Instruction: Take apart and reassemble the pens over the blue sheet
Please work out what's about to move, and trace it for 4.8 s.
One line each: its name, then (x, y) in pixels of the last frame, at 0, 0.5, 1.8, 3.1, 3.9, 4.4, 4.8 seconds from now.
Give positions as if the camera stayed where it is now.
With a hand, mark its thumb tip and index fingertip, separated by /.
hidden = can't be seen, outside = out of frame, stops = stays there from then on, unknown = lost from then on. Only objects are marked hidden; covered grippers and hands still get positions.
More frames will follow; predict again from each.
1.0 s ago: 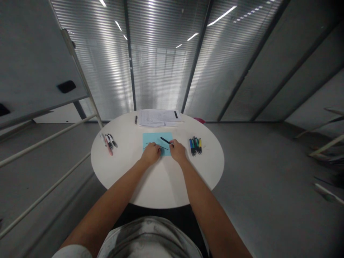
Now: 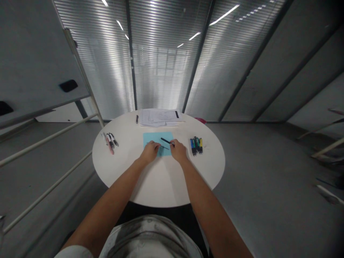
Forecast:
black pen barrel: (167, 141) (164, 138) (158, 143) (160, 141) (159, 141) (168, 138) (165, 146)
left hand: (159, 146)/(162, 146) (151, 137)/(150, 138) (148, 136)/(147, 137) (153, 139)/(151, 131) (154, 144)/(154, 132) (143, 138)/(145, 136) (136, 137)/(138, 136)
right hand: (172, 145)/(171, 143) (169, 143)/(166, 139) (164, 146)/(160, 143) (163, 147)/(161, 145) (162, 148)/(161, 146) (171, 144)/(170, 141) (167, 148)/(169, 148)

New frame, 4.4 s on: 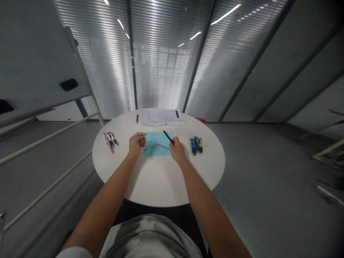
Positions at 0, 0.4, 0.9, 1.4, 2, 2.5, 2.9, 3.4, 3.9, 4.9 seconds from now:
black pen barrel: (169, 138) (165, 146) (170, 138) (163, 142) stops
thin ink refill: (163, 146) (163, 146) (162, 136) (152, 138) (143, 135) (143, 135) (145, 135) (149, 137) (152, 136) hidden
left hand: (143, 137)/(145, 136) (137, 137)/(138, 135) (147, 139)/(149, 137) (158, 141)/(157, 145) (147, 133)/(147, 135) (147, 133)/(147, 136) (149, 135)/(149, 137) (155, 140)/(155, 141) (155, 140)/(157, 138) (149, 146)/(151, 143)
right hand: (171, 144)/(170, 141) (168, 148)/(169, 148) (167, 141)/(167, 143) (161, 145)/(161, 147) (160, 146)/(159, 146) (159, 147)/(158, 148) (159, 147)/(158, 147) (160, 147)/(158, 146) (160, 146)/(158, 147) (161, 145)/(161, 148)

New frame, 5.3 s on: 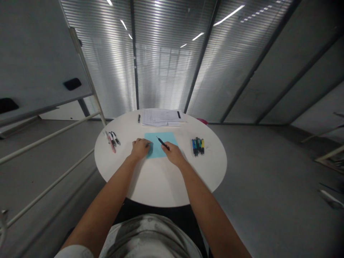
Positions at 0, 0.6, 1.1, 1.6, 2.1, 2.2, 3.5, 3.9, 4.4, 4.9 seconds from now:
left hand: (150, 146)/(152, 143) (148, 143)/(148, 144) (152, 138)/(151, 139) (152, 139)/(153, 137) (153, 139)/(153, 139) (153, 139)/(153, 139) (155, 140)/(154, 141) (156, 143)/(156, 142) stops

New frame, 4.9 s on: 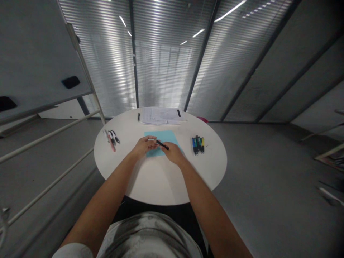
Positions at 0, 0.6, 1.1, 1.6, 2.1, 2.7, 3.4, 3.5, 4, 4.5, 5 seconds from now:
small pen tip cone: (146, 150) (146, 150) (144, 146) (143, 142) (141, 138) (143, 139) (142, 136) (144, 137) (151, 138) stops
left hand: (156, 142)/(156, 138) (146, 141)/(143, 142) (147, 145)/(145, 146) (148, 145)/(145, 146) (145, 136)/(145, 142) (143, 136)/(142, 135) (142, 135)/(142, 133) (143, 135)/(142, 133) (150, 137)/(149, 135) (152, 138)/(151, 136) (154, 139)/(153, 139)

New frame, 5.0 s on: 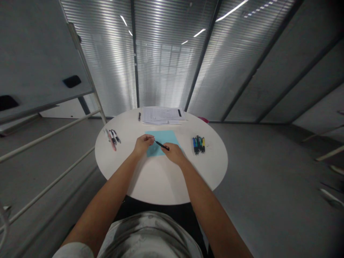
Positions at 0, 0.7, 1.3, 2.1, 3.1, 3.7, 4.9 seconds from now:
right hand: (162, 148)/(163, 151) (161, 148)/(162, 151) (163, 146)/(160, 145) (163, 145)/(162, 143) (163, 145)/(164, 147) (163, 144)/(162, 145) (162, 145)/(162, 145)

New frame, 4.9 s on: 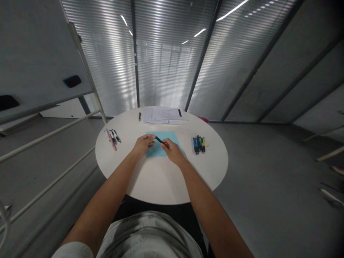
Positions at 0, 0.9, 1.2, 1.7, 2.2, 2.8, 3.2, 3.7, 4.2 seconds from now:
black pen barrel: (162, 142) (170, 140) (169, 140) (172, 134) (182, 138) (191, 142) (190, 142) (192, 145) (192, 145)
left hand: (155, 136)/(154, 137) (155, 142)/(157, 140) (156, 146)/(158, 144) (154, 147)/(158, 145) (154, 146)/(157, 145) (154, 147)/(157, 146) (154, 147)/(157, 146) (139, 137)/(139, 136) (130, 137)/(129, 137)
right hand: (162, 145)/(162, 144) (169, 138)/(169, 138) (169, 139)/(168, 139) (174, 136)/(172, 134) unknown

